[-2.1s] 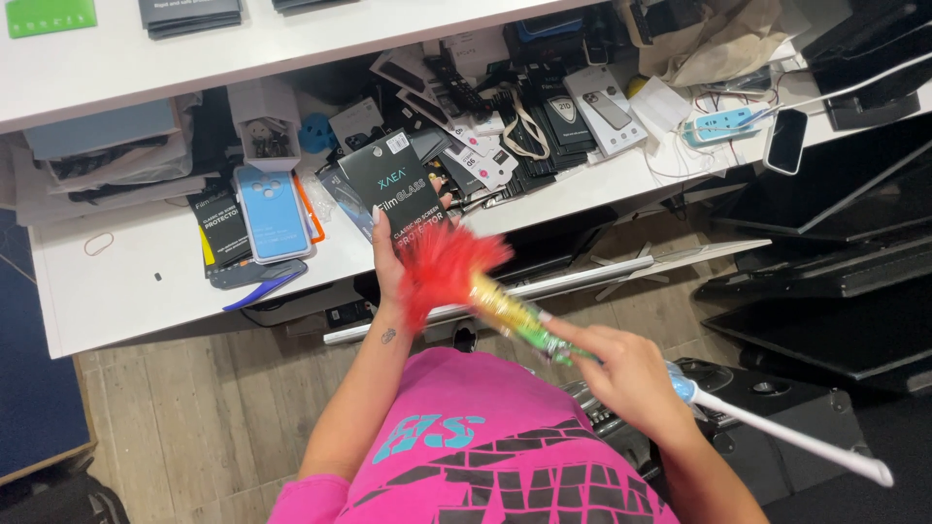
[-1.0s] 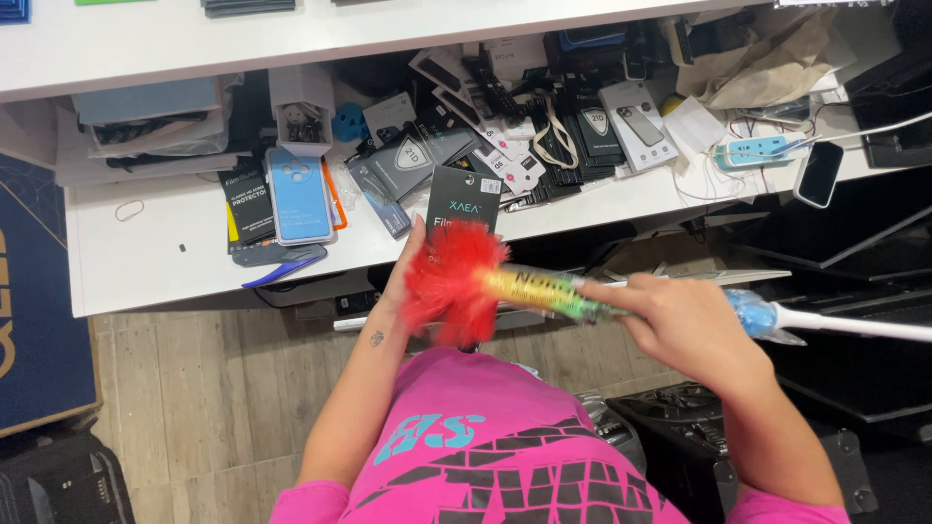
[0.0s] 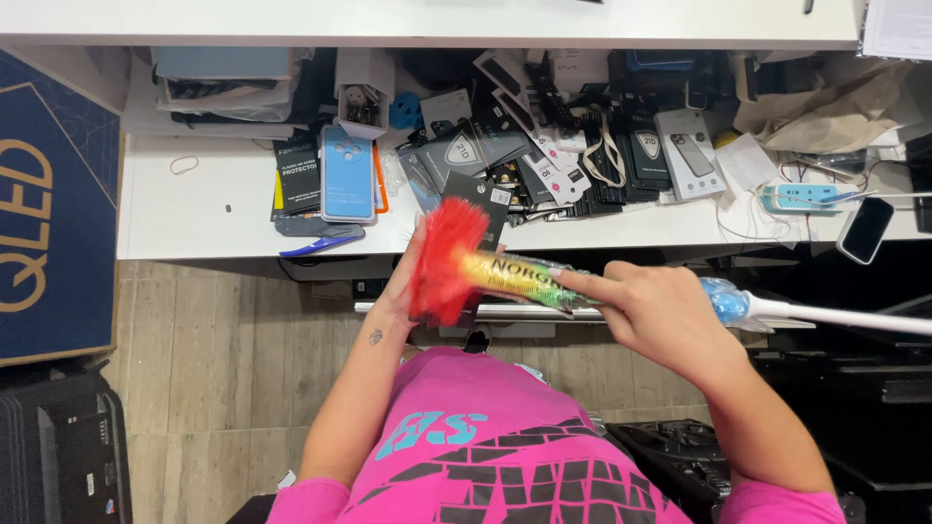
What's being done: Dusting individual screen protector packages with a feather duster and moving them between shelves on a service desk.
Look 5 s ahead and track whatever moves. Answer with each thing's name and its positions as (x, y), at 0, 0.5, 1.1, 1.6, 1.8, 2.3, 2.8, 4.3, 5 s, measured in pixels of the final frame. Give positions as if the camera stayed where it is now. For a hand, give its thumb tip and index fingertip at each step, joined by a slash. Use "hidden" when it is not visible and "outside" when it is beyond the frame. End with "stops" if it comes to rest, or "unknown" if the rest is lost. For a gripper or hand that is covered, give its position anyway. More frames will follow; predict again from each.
red feather duster with white handle: (536, 284) (543, 283) (532, 323) (531, 323) (583, 275) (545, 304) (542, 291) (533, 309) (548, 298)
black XAEA Classic HD screen protector package: (472, 218) (451, 242) (445, 231) (440, 226) (431, 242) (447, 252) (447, 256) (440, 240) (444, 237)
left hand: (425, 206)/(483, 224) (415, 215)/(462, 230) (418, 222)/(469, 225) (410, 223)/(465, 223) (400, 216)/(439, 213) (441, 222)/(438, 205) (424, 227)/(469, 228) (399, 220)/(466, 219) (411, 216)/(462, 216)
right hand: (608, 289)/(566, 264) (611, 304)/(573, 280) (597, 338)/(559, 311) (600, 339)/(563, 315) (634, 317)/(611, 283) (583, 331)/(563, 300) (596, 313)/(564, 291) (602, 325)/(561, 304) (624, 312)/(579, 286)

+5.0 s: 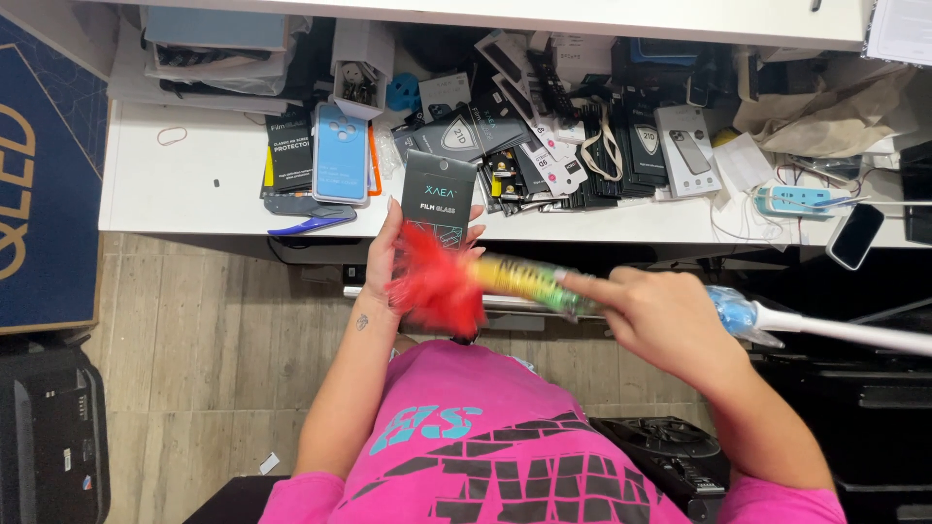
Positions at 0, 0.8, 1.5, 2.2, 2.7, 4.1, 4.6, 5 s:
red feather duster with white handle: (536, 285) (567, 219) (516, 228) (386, 254) (352, 246) (325, 257) (310, 296) (329, 283)
black XAEA Classic HD screen protector package: (434, 218) (432, 251) (393, 224) (323, 198) (288, 209) (247, 178) (225, 164) (270, 167)
left hand: (401, 195)/(453, 198) (405, 208)/(454, 206) (371, 231)/(400, 180) (293, 217)/(328, 172) (268, 217)/(303, 170) (199, 178)/(274, 159) (169, 156)/(247, 142) (242, 157)/(288, 174)
right hand: (611, 302)/(567, 274) (624, 270)/(588, 239) (537, 272)/(523, 238) (433, 268)/(416, 237) (395, 271)/(380, 236) (366, 292)/(351, 256) (357, 317)/(343, 285) (376, 317)/(361, 285)

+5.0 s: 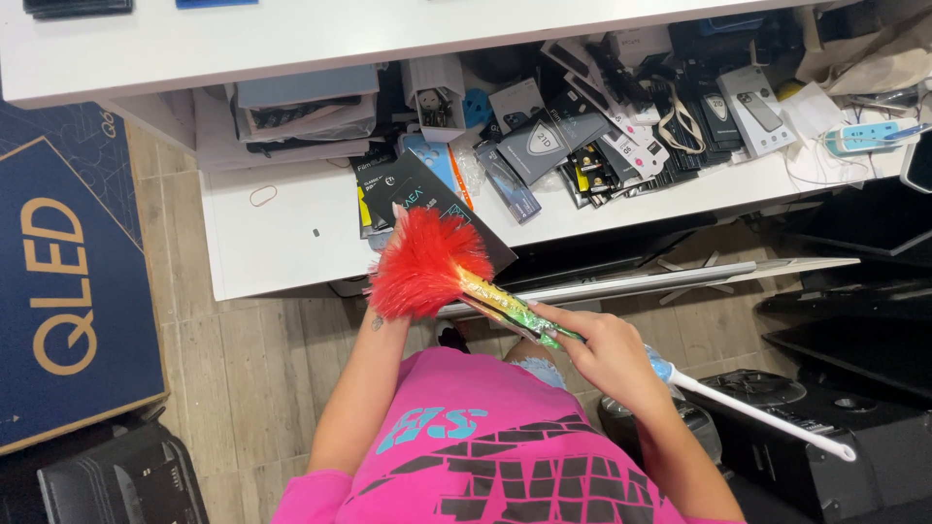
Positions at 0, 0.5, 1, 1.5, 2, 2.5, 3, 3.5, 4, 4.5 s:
red feather duster with white handle: (504, 309) (586, 290) (680, 272) (729, 236) (734, 218) (732, 222) (772, 194) (720, 236) (708, 268) (705, 263)
black XAEA Classic HD screen protector package: (431, 211) (471, 203) (567, 194) (643, 238) (634, 240) (656, 228) (675, 224) (682, 214) (667, 216) (630, 228)
left hand: (405, 207)/(448, 214) (450, 190)/(476, 180) (536, 178)/(585, 170) (590, 193)/(643, 185) (598, 199)/(644, 197) (659, 216)/(634, 189) (669, 221)/(653, 193) (675, 211)/(663, 190) (659, 191)/(659, 194) (632, 205)/(638, 213)
right hand: (562, 332)/(535, 304) (644, 324)/(617, 295) (738, 308)/(704, 282) (779, 275)/(747, 249) (784, 252)/(755, 226) (765, 238)/(747, 219) (779, 234)/(761, 221) (747, 258)/(730, 236) (746, 287)/(723, 268) (746, 278)/(722, 259)

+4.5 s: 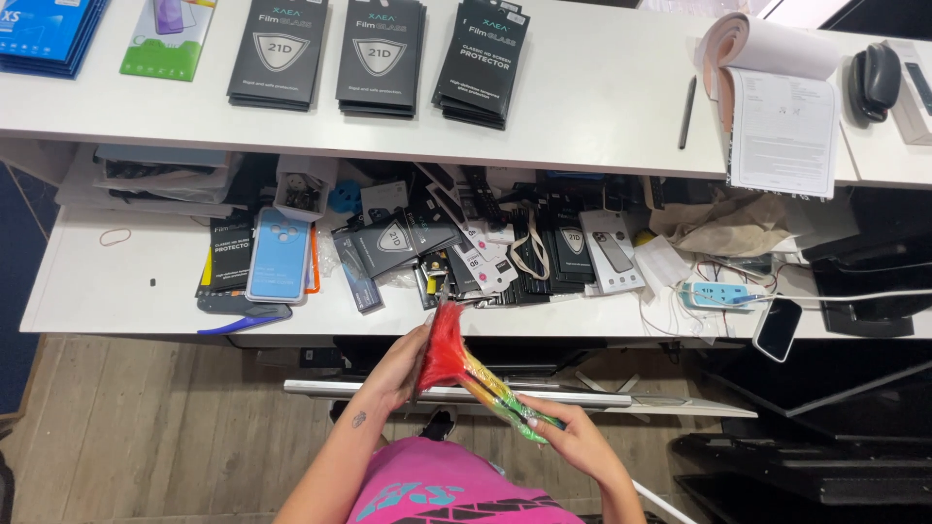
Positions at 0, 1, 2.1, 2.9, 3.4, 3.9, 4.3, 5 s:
red feather duster with white handle: (498, 397) (471, 364) (338, 344) (270, 340) (253, 337) (244, 336) (255, 336) (265, 338)
black XAEA Classic HD screen protector package: (428, 346) (374, 254) (233, 186) (94, 180) (16, 175) (9, 162) (53, 162) (71, 147)
left hand: (432, 324)/(443, 332) (347, 239)/(358, 234) (202, 177)/(218, 168) (51, 174)/(77, 170) outside outside (6, 154)/(31, 149) (29, 146)/(41, 134)
right hand: (531, 423)/(517, 397) (502, 387)/(489, 364) (364, 364)/(354, 342) (300, 349)/(291, 334) (281, 348)/(277, 336) (275, 345)/(269, 332) (284, 347)/(278, 334) (294, 351)/(285, 336)

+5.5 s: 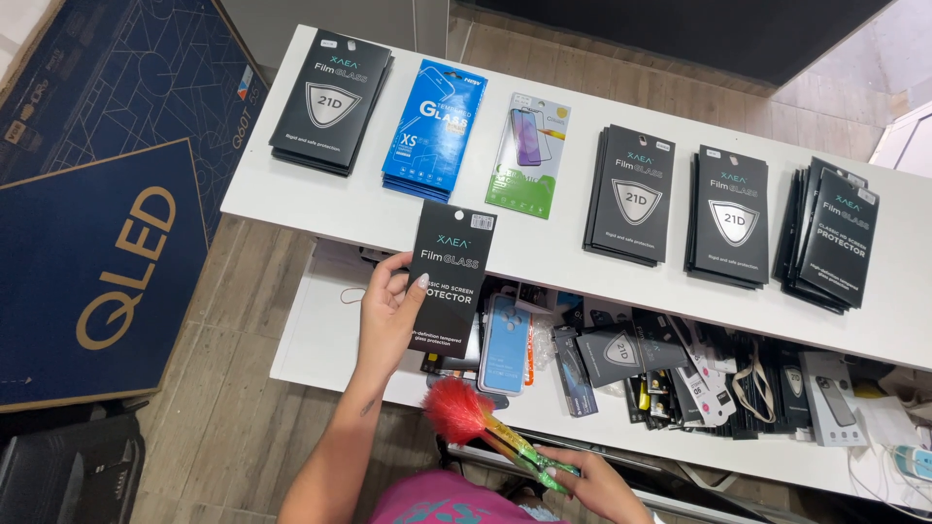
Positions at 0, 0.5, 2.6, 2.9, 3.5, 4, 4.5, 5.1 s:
red feather duster with white handle: (515, 447) (518, 455) (549, 510) (572, 516) outside outside outside outside
black XAEA Classic HD screen protector package: (447, 279) (428, 120) hidden hidden hidden hidden hidden hidden
black XAEA 21D screen protector packages: (631, 351) (631, 351) (631, 351) (631, 351) (631, 351) (650, 345) (650, 342) (586, 401)
left hand: (423, 280)/(415, 258) (401, 118)/(395, 96) (491, 267)/(487, 258) (486, 402)/(488, 399) (615, 394)/(603, 352) (638, 377)/(641, 319) (648, 372)/(643, 308) (612, 416)/(571, 377)
right hand: (553, 472)/(533, 449) (555, 480)/(536, 454) outside/(570, 522) outside outside outside outside outside

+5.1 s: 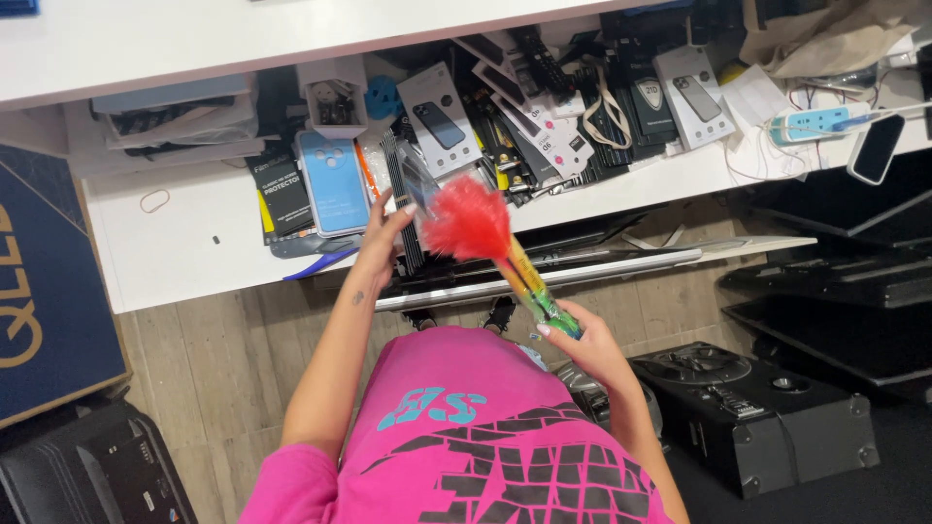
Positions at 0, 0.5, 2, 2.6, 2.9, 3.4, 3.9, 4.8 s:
red feather duster with white handle: (527, 282) (441, 252) (427, 257) (408, 261) (406, 255) (403, 258) (394, 268) (403, 269)
black XAEA 21D screen protector packages: (403, 204) (406, 261) (364, 310) (354, 310) (354, 302) (347, 308) (349, 310) (355, 310)
left hand: (417, 205)/(390, 188) (426, 264)/(386, 241) (282, 255)/(288, 269) (276, 219)/(282, 239) (276, 220)/(282, 231) (283, 233)/(290, 234) (311, 251)/(291, 243) (318, 247)/(320, 235)
right hand: (538, 328)/(542, 301) (436, 313)/(450, 290) (434, 320)/(437, 317) (416, 320)/(421, 319) (414, 317)/(419, 316) (412, 318)/(419, 318) (410, 321)/(418, 321) (411, 325)/(419, 326)

